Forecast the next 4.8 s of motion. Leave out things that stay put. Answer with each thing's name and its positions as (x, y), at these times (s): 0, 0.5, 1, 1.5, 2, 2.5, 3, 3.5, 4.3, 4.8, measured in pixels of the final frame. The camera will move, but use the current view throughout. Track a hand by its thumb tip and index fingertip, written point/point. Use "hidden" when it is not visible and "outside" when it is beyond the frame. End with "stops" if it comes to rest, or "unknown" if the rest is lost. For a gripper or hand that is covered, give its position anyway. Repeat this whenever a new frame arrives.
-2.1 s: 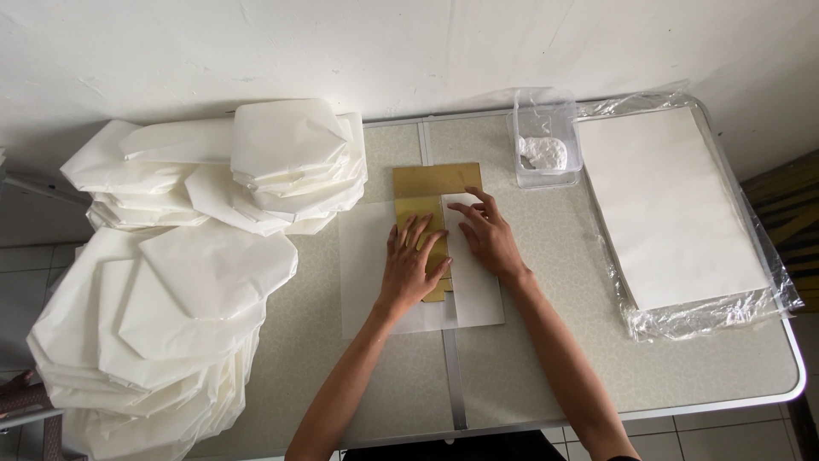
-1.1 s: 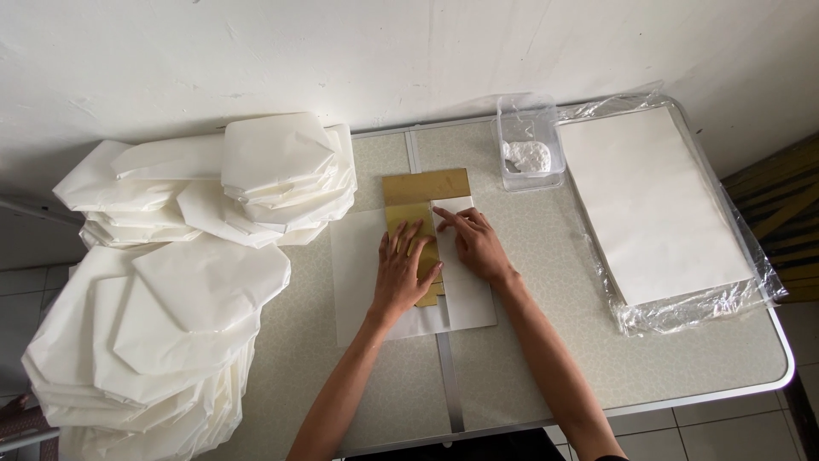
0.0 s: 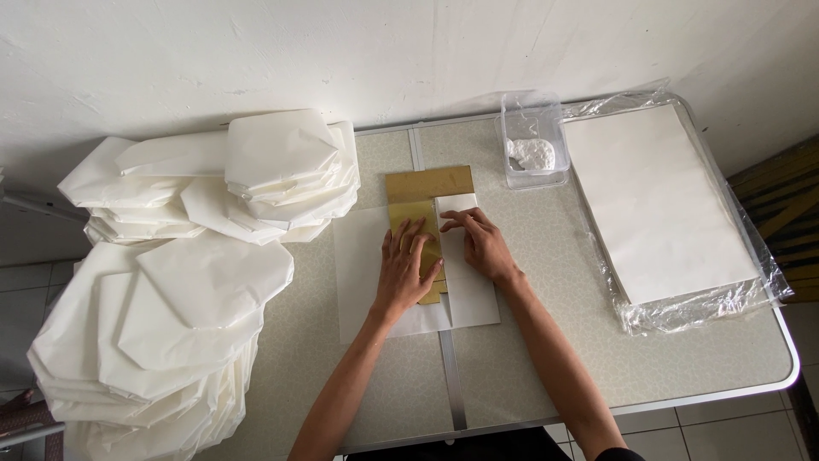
left hand: (443, 260)/(434, 241) (443, 260)/(437, 252) (442, 296)/(437, 248) (439, 292)/(438, 248) (440, 291)/(439, 247) (440, 292)/(439, 247) (447, 307)/(439, 247) (446, 299)/(440, 247) stops
right hand: (468, 227)/(441, 215) (465, 228)/(447, 179) (462, 235)/(441, 220) (466, 233)/(447, 229) (469, 226)/(470, 190) (458, 238)/(456, 200) (438, 267)/(465, 199) (472, 238)/(508, 186) (484, 248)/(518, 185) (522, 231)/(557, 189)

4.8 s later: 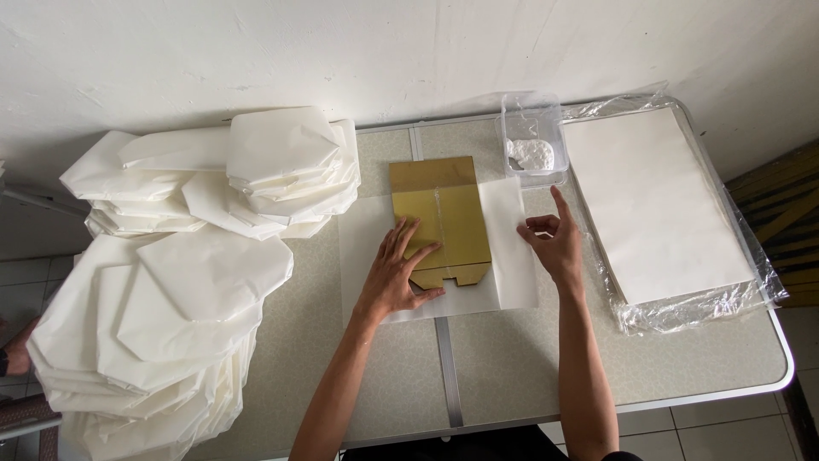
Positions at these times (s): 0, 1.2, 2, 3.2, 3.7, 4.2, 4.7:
left hand: (448, 296)/(441, 246) (449, 299)/(440, 253) (432, 232)/(428, 210) (448, 197)/(455, 197) (448, 191)/(471, 173) (451, 194)/(445, 143) (448, 197)/(440, 141)
right hand: (522, 230)/(557, 189) (468, 232)/(477, 187) (445, 246)/(454, 201) (475, 221)/(483, 173) (479, 287)/(499, 215) (486, 320)/(500, 227) (438, 208)/(468, 147)

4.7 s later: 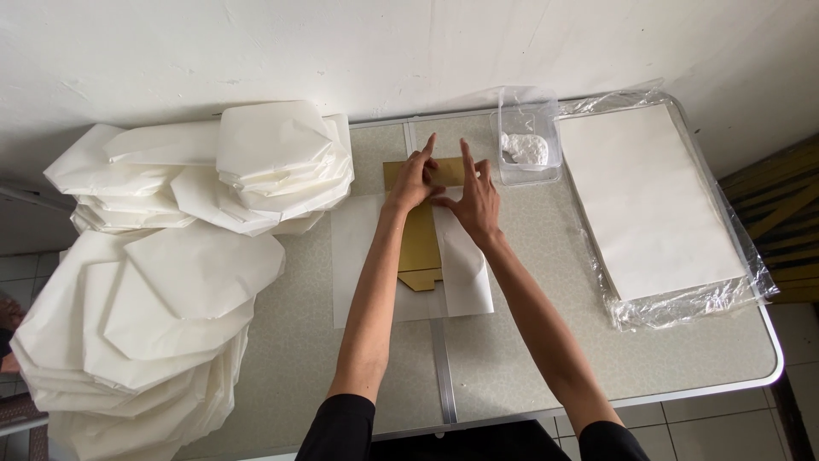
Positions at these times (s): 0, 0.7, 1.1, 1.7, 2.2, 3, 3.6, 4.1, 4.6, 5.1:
left hand: (442, 192)/(435, 135) (444, 192)/(436, 140) (444, 191)/(439, 146) (426, 206)/(432, 198) (427, 253)/(423, 237) (429, 252)/(414, 212) stops
right hand: (433, 203)/(463, 141) (437, 272)/(477, 202) (444, 316)/(472, 236) (464, 236)/(457, 208) (481, 224)/(477, 202) (495, 164)/(512, 143) (453, 211)/(450, 195) (446, 222)/(441, 202) stops

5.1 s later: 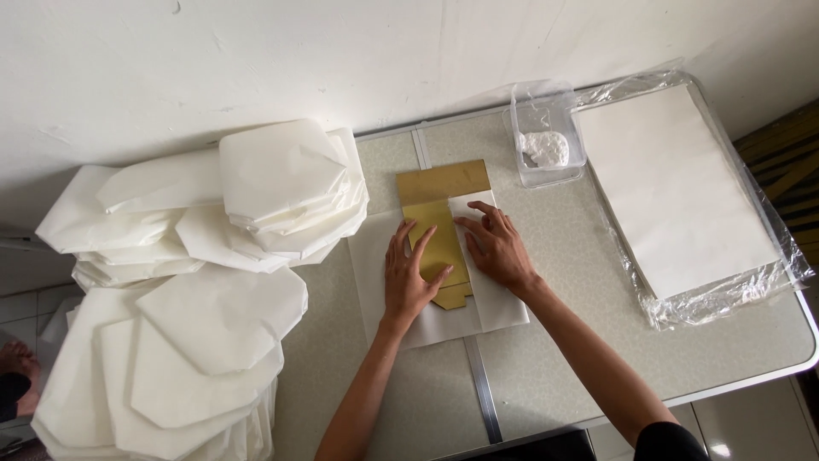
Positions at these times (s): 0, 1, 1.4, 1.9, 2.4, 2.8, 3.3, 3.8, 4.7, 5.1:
right hand: (468, 234)/(458, 222) (472, 240)/(452, 209) (485, 240)/(468, 213) (440, 246)/(440, 218) (433, 240)/(441, 204) (472, 246)/(461, 227) (454, 281)/(456, 246) (481, 249)/(484, 242) (545, 157)/(542, 149) (522, 174)/(539, 148)

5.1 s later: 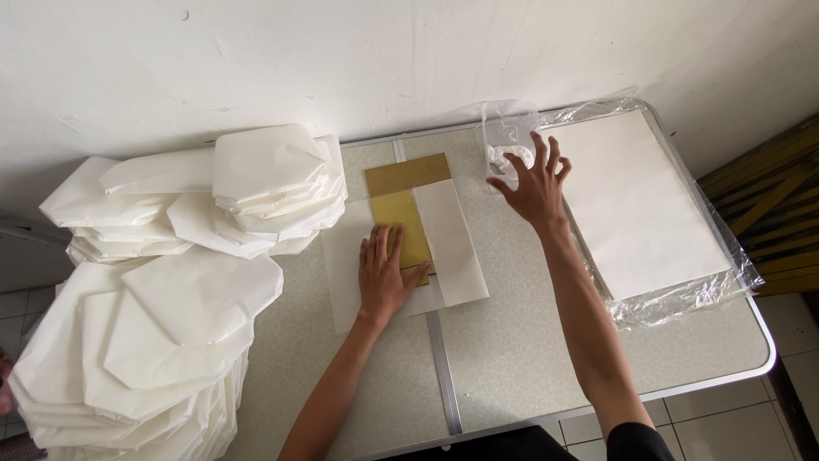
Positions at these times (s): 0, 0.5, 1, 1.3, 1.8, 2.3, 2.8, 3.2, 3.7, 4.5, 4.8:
gold cardboard template: (415, 215) (412, 212) (412, 209) (411, 209) (413, 208) (406, 191) stops
thin white paper sheet: (436, 247) (434, 244) (433, 241) (432, 241) (432, 240) (426, 223) stops
left hand: (430, 263)/(404, 227) (425, 268)/(408, 228) (425, 268)/(407, 228) (426, 267)/(408, 228) (430, 286)/(406, 229) (416, 259)/(408, 234) (422, 264)/(416, 238) stops
right hand: (491, 181)/(506, 158) (438, 246)/(430, 238) (447, 245)/(430, 250) (451, 241)/(426, 240) (460, 240)/(439, 235) (449, 245)/(430, 235) (456, 250)/(432, 243) (457, 250)/(429, 232) (462, 238)/(433, 241) (458, 243)/(428, 241) (467, 242)/(433, 236)

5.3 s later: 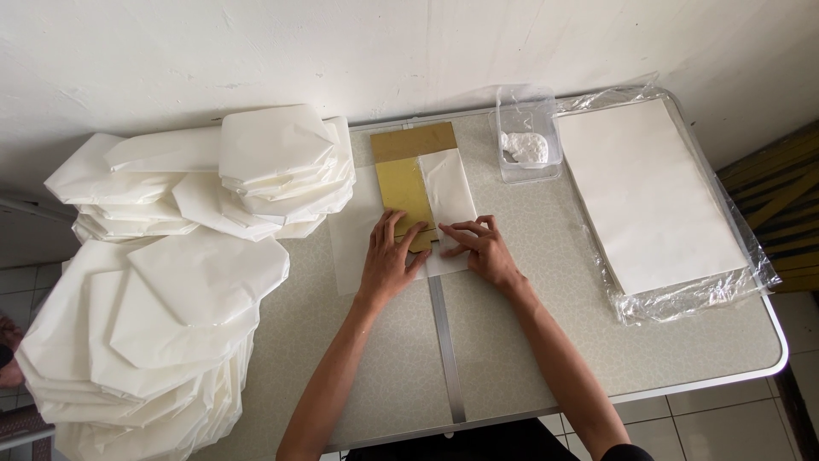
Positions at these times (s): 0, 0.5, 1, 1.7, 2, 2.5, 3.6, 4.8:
right hand: (475, 241)/(441, 226) (470, 240)/(442, 223) (469, 225)/(474, 199) (507, 174)/(517, 155) (513, 176)/(526, 158) (467, 235)/(454, 225) (469, 247)/(444, 244) (477, 262)/(450, 280)

